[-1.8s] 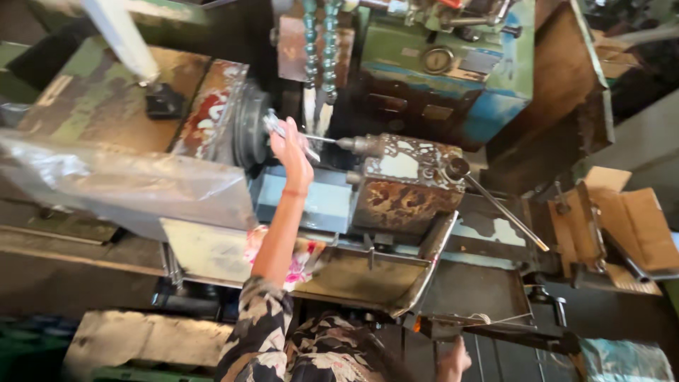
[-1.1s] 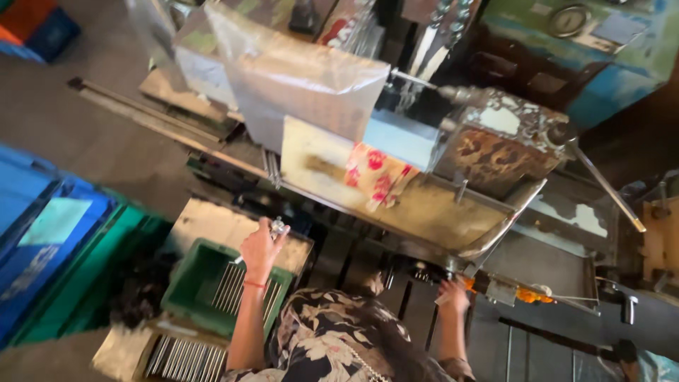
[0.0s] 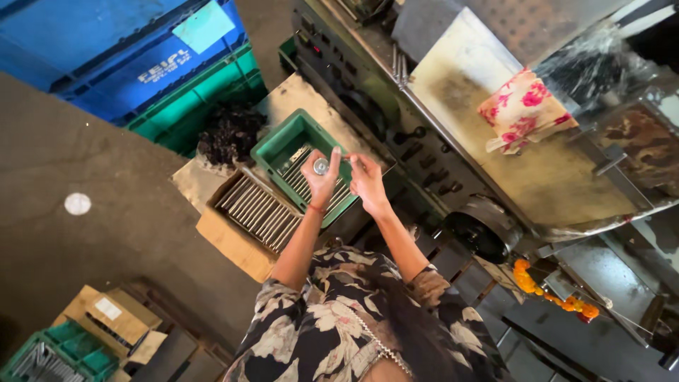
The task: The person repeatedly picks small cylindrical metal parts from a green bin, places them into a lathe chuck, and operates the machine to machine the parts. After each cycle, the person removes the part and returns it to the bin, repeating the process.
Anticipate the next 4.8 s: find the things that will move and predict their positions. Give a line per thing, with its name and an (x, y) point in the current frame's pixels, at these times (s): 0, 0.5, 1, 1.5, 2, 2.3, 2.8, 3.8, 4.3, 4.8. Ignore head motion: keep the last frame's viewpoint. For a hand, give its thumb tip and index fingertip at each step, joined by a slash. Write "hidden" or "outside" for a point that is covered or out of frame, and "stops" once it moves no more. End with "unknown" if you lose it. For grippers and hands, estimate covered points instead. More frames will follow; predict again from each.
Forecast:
steel rod: (320, 167) (320, 159) (324, 150) (326, 167) (330, 194) (331, 197) (331, 197) (331, 197) (331, 197) hidden
steel rod: hidden hidden hidden hidden hidden hidden hidden (301, 211) (379, 203) (402, 214)
metal lathe dog clamp: (323, 166) (319, 158) (321, 148) (336, 148) (408, 164) (412, 200) (402, 206) (408, 213) (402, 183) (405, 213)
left hand: (337, 148)/(326, 167) (330, 141)/(318, 156) (330, 133)/(319, 145) (330, 147)/(332, 147) (330, 184)/(328, 176) (282, 188)/(284, 189) (286, 213)/(284, 215) (309, 210)/(306, 211) (392, 186)/(397, 176) (408, 224)/(408, 209)
right hand: (353, 156)/(345, 160) (346, 158)/(342, 156) (343, 150)/(339, 149) (341, 145)/(340, 141) (425, 174)/(425, 170) (428, 210)/(425, 207) (417, 217)/(415, 213) (418, 222)/(418, 217) (417, 196)/(415, 190) (427, 212)/(415, 222)

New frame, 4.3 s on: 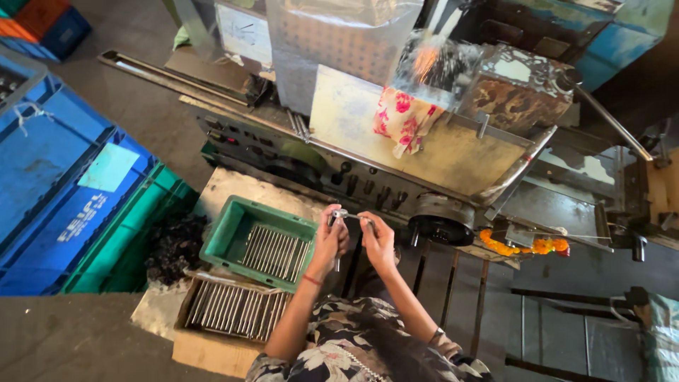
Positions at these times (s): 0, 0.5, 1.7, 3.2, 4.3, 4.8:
steel tailstock lever: (613, 124) (613, 124) (613, 124) (618, 94) (611, 109) (616, 104)
steel rod: (337, 242) (359, 240) (340, 255) (428, 86) (441, 60) (447, 51)
metal lathe dog clamp: (347, 215) (363, 238) (362, 229) (434, 79) (436, 39) (435, 27)
metal lathe dog clamp: hidden hidden hidden hidden (420, 30) (436, 25)
left hand: (340, 222)/(340, 211) (368, 246)/(361, 234) (365, 228)/(364, 228) (443, 92)/(438, 93) (444, 31)/(434, 25) (453, 21)/(442, 20)
right hand: (364, 219)/(361, 215) (382, 228)/(376, 242) (370, 251)/(372, 262) (636, 114)/(639, 126) (649, 134)/(639, 154) (664, 126)/(653, 141)

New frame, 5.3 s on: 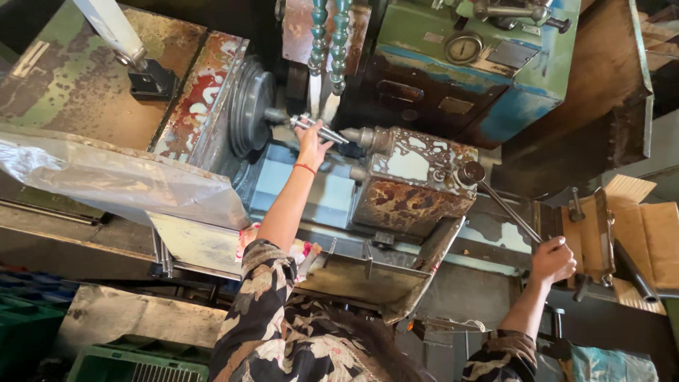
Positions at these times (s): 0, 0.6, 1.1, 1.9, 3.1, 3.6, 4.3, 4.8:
steel tailstock lever: (513, 215) (507, 220) (507, 221) (503, 228) stops
steel rod: (318, 134) (305, 135) (307, 137) (311, 168) (161, 381) outside outside outside
metal lathe dog clamp: (306, 120) (291, 121) (290, 121) (288, 128) hidden hidden hidden hidden
metal lathe dog clamp: (296, 123) (280, 135) (279, 138) (293, 138) outside outside outside outside
metal snap gauge: hidden hidden hidden hidden (209, 361) outside outside outside
left hand: (323, 116)/(306, 110) (302, 116)/(290, 116) (292, 116)/(284, 116) (305, 143)/(305, 155) (113, 377)/(119, 359) outside outside outside
right hand: (566, 231)/(552, 245) (546, 245)/(542, 255) (545, 245)/(540, 256) (450, 335)/(441, 333) (205, 375)/(206, 367) outside outside outside

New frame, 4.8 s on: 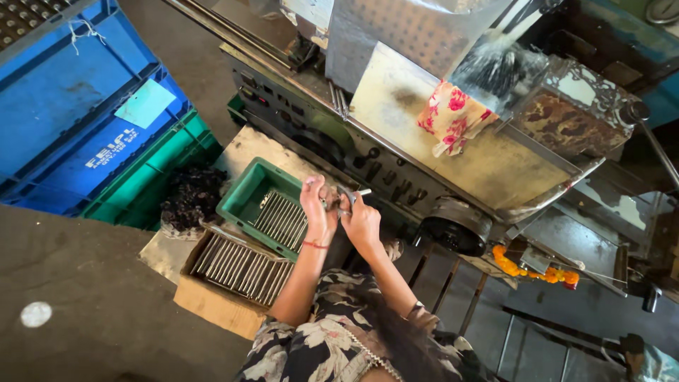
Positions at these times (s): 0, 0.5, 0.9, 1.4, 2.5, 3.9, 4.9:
steel rod: (351, 195) (331, 179) (292, 210) (305, 191) (310, 212) hidden hidden
metal lathe dog clamp: (326, 198) (302, 189) (270, 196) (306, 188) (309, 195) (373, 223) (377, 202)
metal snap gauge: (346, 198) (369, 199) (553, 136) hidden hidden hidden hidden
left hand: (318, 178)/(314, 183) (298, 174)/(295, 181) (284, 180)/(283, 191) (319, 179)/(318, 188) (315, 184)/(319, 188) (288, 277)/(277, 281) (344, 218)/(344, 221)
right hand: (343, 201)/(351, 198) (381, 201)/(381, 198) (544, 127)/(553, 135) (401, 177)/(395, 175) (322, 193)/(324, 186) (388, 231)/(385, 226) (394, 211)/(393, 204)

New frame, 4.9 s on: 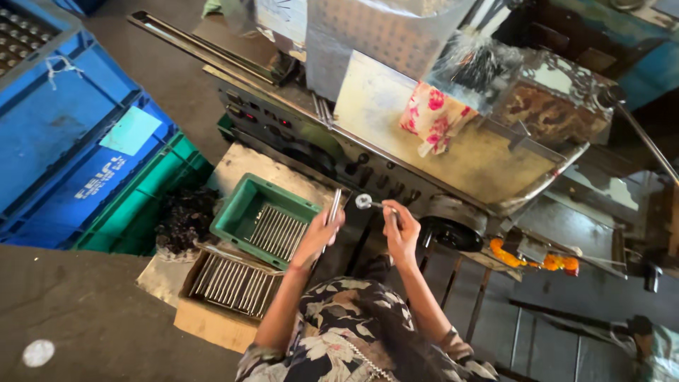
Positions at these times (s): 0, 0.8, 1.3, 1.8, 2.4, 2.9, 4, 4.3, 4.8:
steel tailstock lever: (649, 143) (649, 143) (649, 143) (649, 143) (649, 143) (649, 143) (634, 151) (634, 153) (642, 150)
steel rod: (332, 215) (360, 230) (374, 234) (360, 223) (386, 192) (415, 183) (471, 65) (471, 66) (473, 43)
metal lathe dog clamp: (369, 203) (378, 207) (377, 233) (378, 203) (396, 187) (441, 153) (470, 37) (467, 41) (463, 26)
left hand: (339, 222)/(338, 225) (370, 216)/(370, 200) (381, 247)/(378, 228) (389, 206)/(383, 206) (409, 189)/(403, 186) (452, 154)/(447, 153) (489, 25)/(482, 24) (483, 29)/(473, 29) (484, 21)/(464, 20)
right hand: (386, 210)/(385, 204) (397, 219)/(396, 212) (394, 223)/(387, 240) (395, 215)/(400, 210) (417, 208)/(413, 205) (460, 178)/(454, 194) outside/(673, 178) outside/(675, 179) outside

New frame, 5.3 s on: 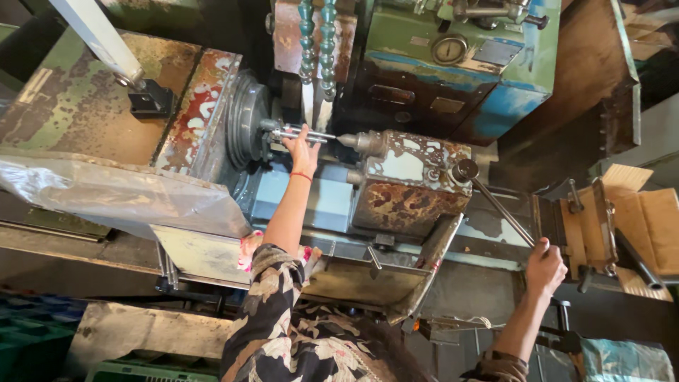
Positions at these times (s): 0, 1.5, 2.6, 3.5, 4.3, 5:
steel rod: (302, 138) (179, 356) outside outside outside outside
steel rod: (311, 134) (300, 149) hidden hidden hidden hidden
metal lathe dog clamp: (277, 136) (181, 353) outside outside outside outside
left hand: (306, 120)/(289, 120) (188, 357)/(174, 368) outside outside outside outside
right hand: (545, 234)/(541, 249) (310, 330)/(308, 324) outside outside outside outside

